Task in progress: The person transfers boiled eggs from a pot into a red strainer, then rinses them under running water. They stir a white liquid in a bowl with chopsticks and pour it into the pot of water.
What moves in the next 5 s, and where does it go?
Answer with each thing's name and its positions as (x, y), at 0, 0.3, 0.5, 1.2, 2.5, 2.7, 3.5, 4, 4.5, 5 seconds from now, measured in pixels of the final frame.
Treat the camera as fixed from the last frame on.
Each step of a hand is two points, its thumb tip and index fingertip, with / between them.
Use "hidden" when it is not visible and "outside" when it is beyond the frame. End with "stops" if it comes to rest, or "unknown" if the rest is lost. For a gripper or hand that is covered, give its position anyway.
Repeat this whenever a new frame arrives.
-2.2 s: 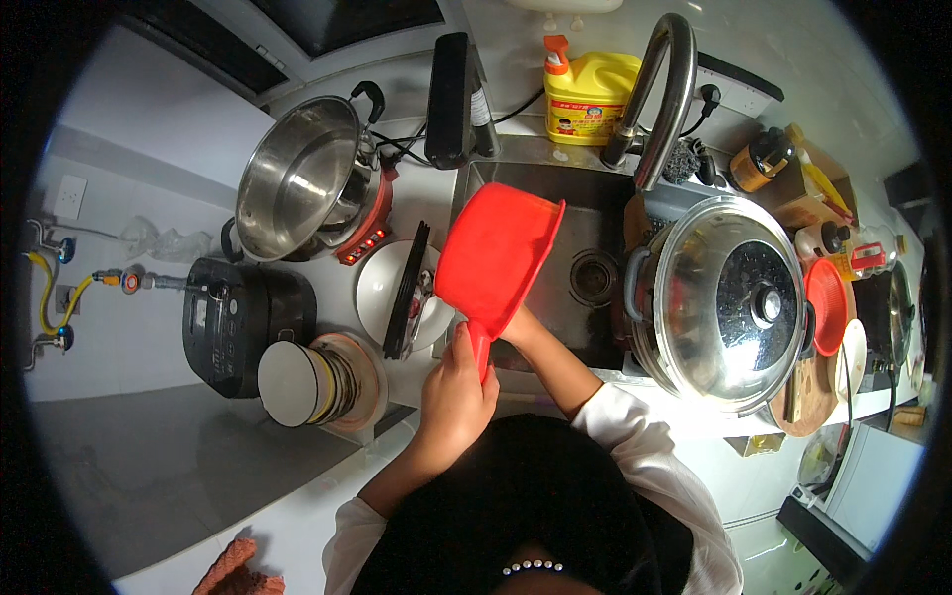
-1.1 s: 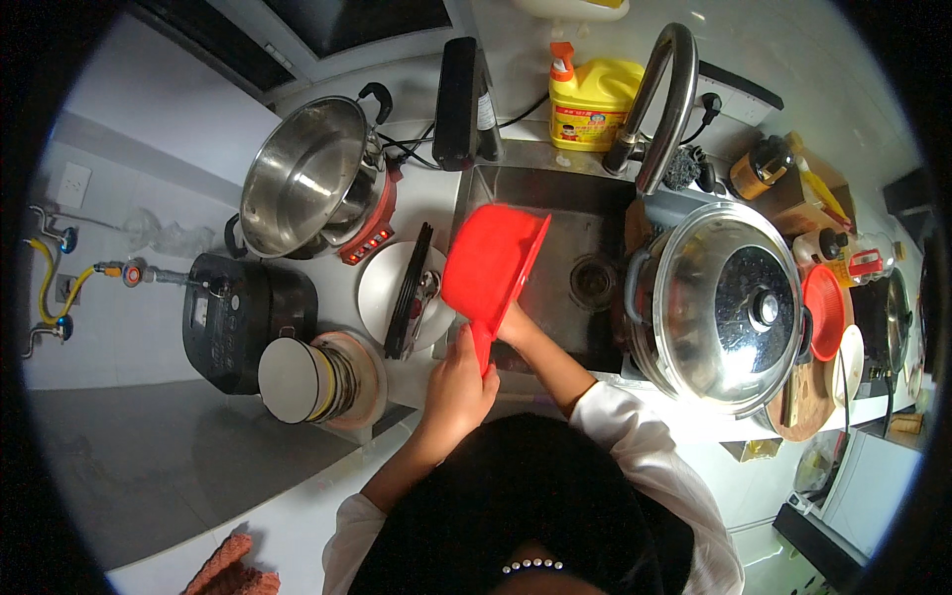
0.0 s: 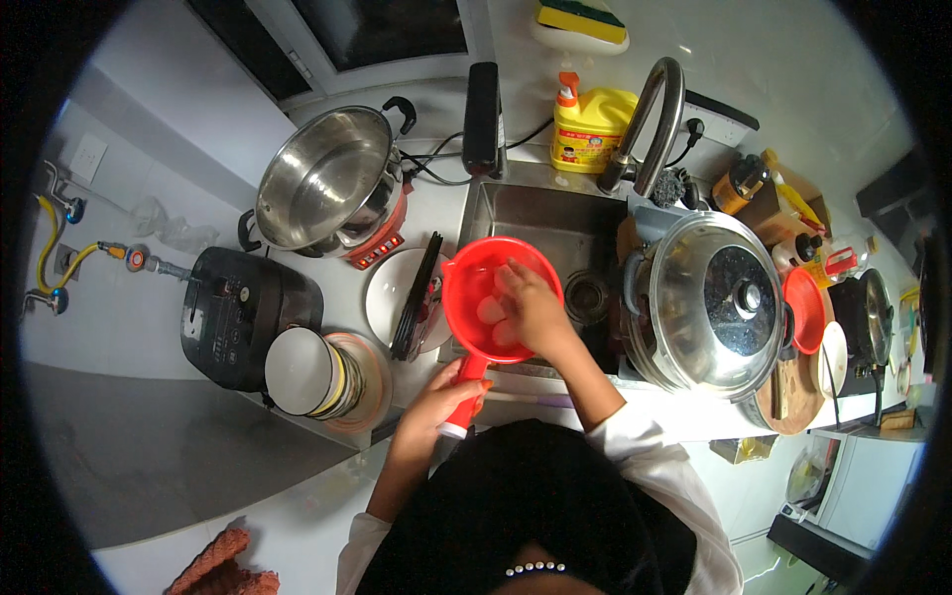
red plastic scoop with handle: (498, 302) (495, 294) (510, 303) (601, 368) (803, 467) (808, 445) (815, 387) (814, 382) stops
left hand: (483, 385)/(485, 361) (469, 397)/(479, 369) (474, 407)/(486, 379) (526, 471)/(541, 435) (764, 506)/(758, 490) (772, 491)/(768, 472) (785, 439)/(778, 422) (788, 433)/(777, 419) (795, 437)/(787, 423) (800, 435)/(791, 421)
right hand: (508, 308)/(500, 279) (560, 297)/(576, 257) (559, 328)/(578, 291) (648, 415)/(675, 377) (806, 508)/(804, 487) (808, 505)/(803, 481) (796, 461)/(796, 457) (771, 461)/(778, 456) (782, 432)/(784, 430) (810, 389)/(802, 385)

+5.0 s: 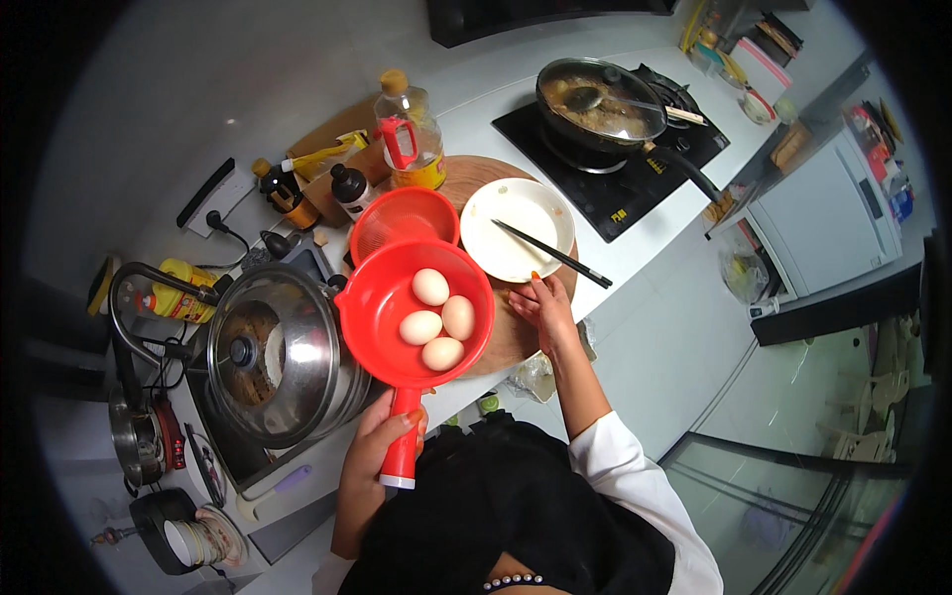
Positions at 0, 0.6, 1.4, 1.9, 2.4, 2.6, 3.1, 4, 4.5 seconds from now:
red plastic scoop with handle: (416, 315) (419, 272) (479, 166) (499, 152) (494, 161) (493, 164) (490, 172) stops
white patterned bowl of batter: (516, 229) (521, 239) (525, 271) stops
left hand: (415, 414)/(425, 389) (418, 380)/(427, 355) (466, 245)/(479, 233) (470, 212)/(482, 206) (463, 213)/(469, 213) (459, 215)/(459, 215) (452, 226)/(439, 203) (480, 301)/(473, 295) (493, 290)/(478, 279)
right hand: (533, 276)/(538, 272) (542, 282)/(537, 270) (557, 313)/(557, 330) (548, 171)/(556, 160) (536, 185)/(544, 174) (532, 186)/(542, 177) (521, 198)/(540, 185) (561, 275)/(557, 254) (566, 319)/(572, 304)

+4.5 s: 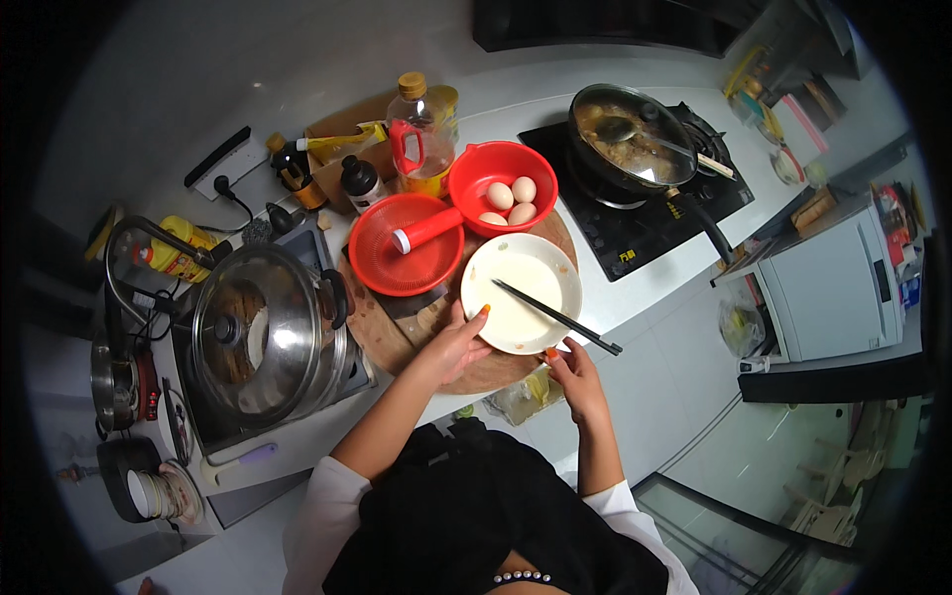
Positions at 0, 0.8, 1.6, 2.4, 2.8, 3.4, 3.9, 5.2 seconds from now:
white patterned bowl of batter: (521, 293) (515, 320) (372, 416) (251, 502) (232, 517) (218, 527) (210, 510) hidden
pair of black chopsticks: (558, 317) (558, 317) (398, 441) (243, 519) (237, 499) (213, 486) (202, 495) (194, 441)
left hand: (484, 312)/(472, 296) (473, 339)/(467, 324) (322, 460)/(340, 431) (223, 535)/(234, 505) (208, 547)/(219, 519) (201, 557)/(209, 531) (195, 545)/(205, 520) unknown
right hand: (552, 353)/(561, 337) (550, 367)/(552, 353) (444, 451)/(449, 399) (252, 513)/(255, 507) (224, 493)/(234, 491) (188, 481)/(199, 477) (174, 473)/(187, 478) (163, 417)/(172, 421)

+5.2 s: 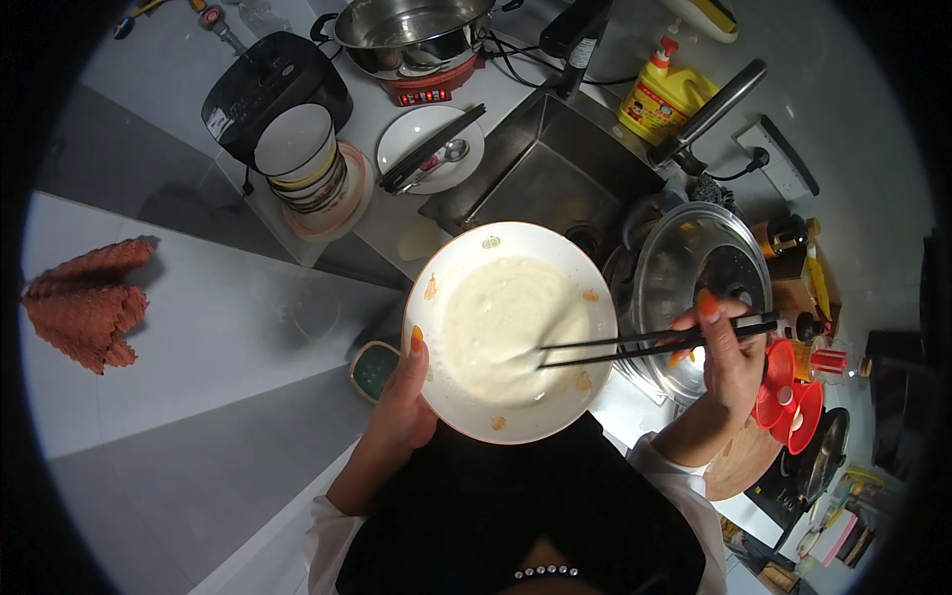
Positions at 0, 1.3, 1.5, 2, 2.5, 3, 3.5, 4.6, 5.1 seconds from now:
white patterned bowl of batter: hidden (479, 315) (456, 278) (401, 206) (387, 189) (374, 174) (378, 173) hidden hidden
pair of black chopsticks: (659, 342) (631, 297) (553, 260) (454, 181) (449, 136) (450, 131) (460, 136) (507, 152) (454, 132)
right hand: (709, 310)/(691, 311) (689, 274)/(667, 271) (615, 239)/(592, 245) (509, 163)/(495, 171) (495, 115)/(485, 126) (496, 108)/(488, 120) (510, 110)/(499, 125) (555, 113)/(554, 129) (504, 105)/(492, 114)

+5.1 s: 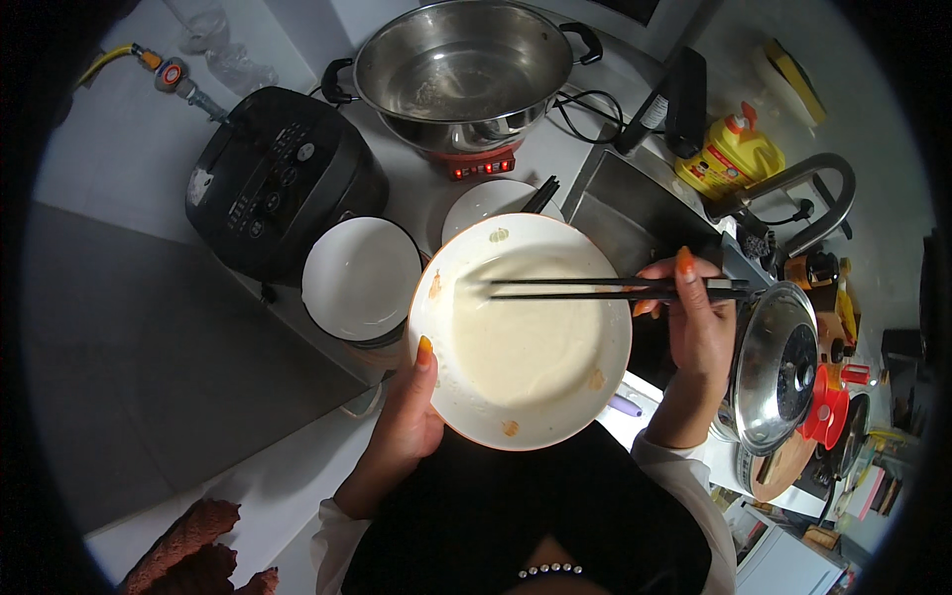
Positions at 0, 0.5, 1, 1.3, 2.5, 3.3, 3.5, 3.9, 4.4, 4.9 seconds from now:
white patterned bowl of batter: hidden (518, 330) (526, 334) (528, 336) (522, 340) (520, 344) (519, 347) stops
pair of black chopsticks: (617, 289) (671, 338) (631, 284) (607, 320) (656, 351) (635, 352) (680, 333) (625, 339) (664, 309) (651, 352)
right hand: (684, 268)/(660, 267) (730, 296)/(707, 302) (695, 259)/(668, 267) (674, 278)/(644, 295) (714, 304)/(686, 325) (693, 319)/(667, 331) (734, 306)/(710, 308) (681, 310)/(652, 317) (725, 290)/(699, 290) (706, 316)/(681, 325)

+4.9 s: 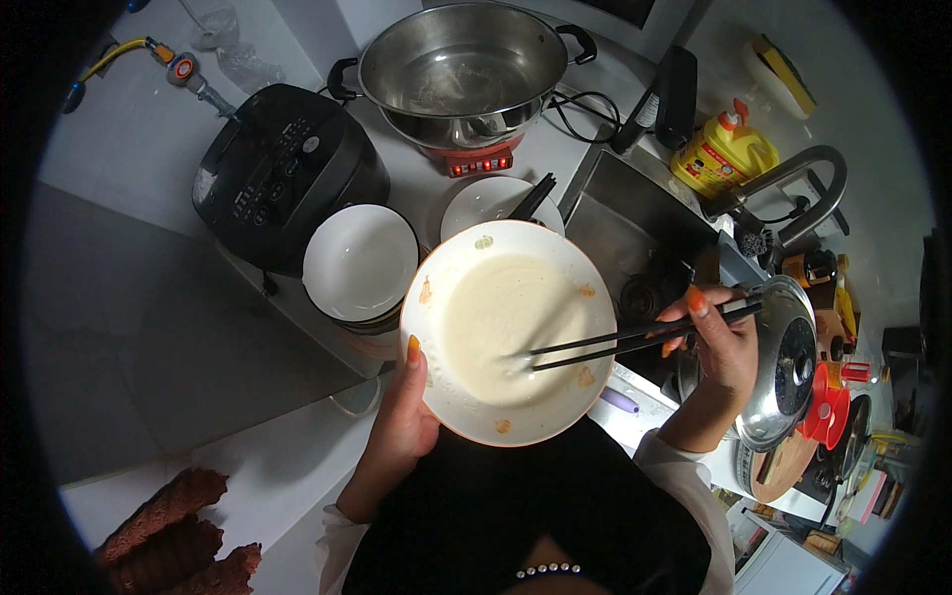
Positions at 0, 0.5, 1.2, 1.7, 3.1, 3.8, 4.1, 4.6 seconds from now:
white patterned bowl of batter: (510, 333) (511, 331) (511, 332) (511, 333) (498, 328) (483, 291) (461, 219) (435, 111)
pair of black chopsticks: (646, 335) (636, 286) (675, 313) (587, 312) (630, 344) (640, 296) (654, 205) (586, 107)
right hand: (699, 298)/(675, 309) (695, 266)/(672, 269) (735, 292)/(716, 292) (657, 298)/(631, 299) (678, 309)/(657, 324) (704, 262)/(674, 269) (714, 187)/(690, 185) (654, 75)/(607, 96)

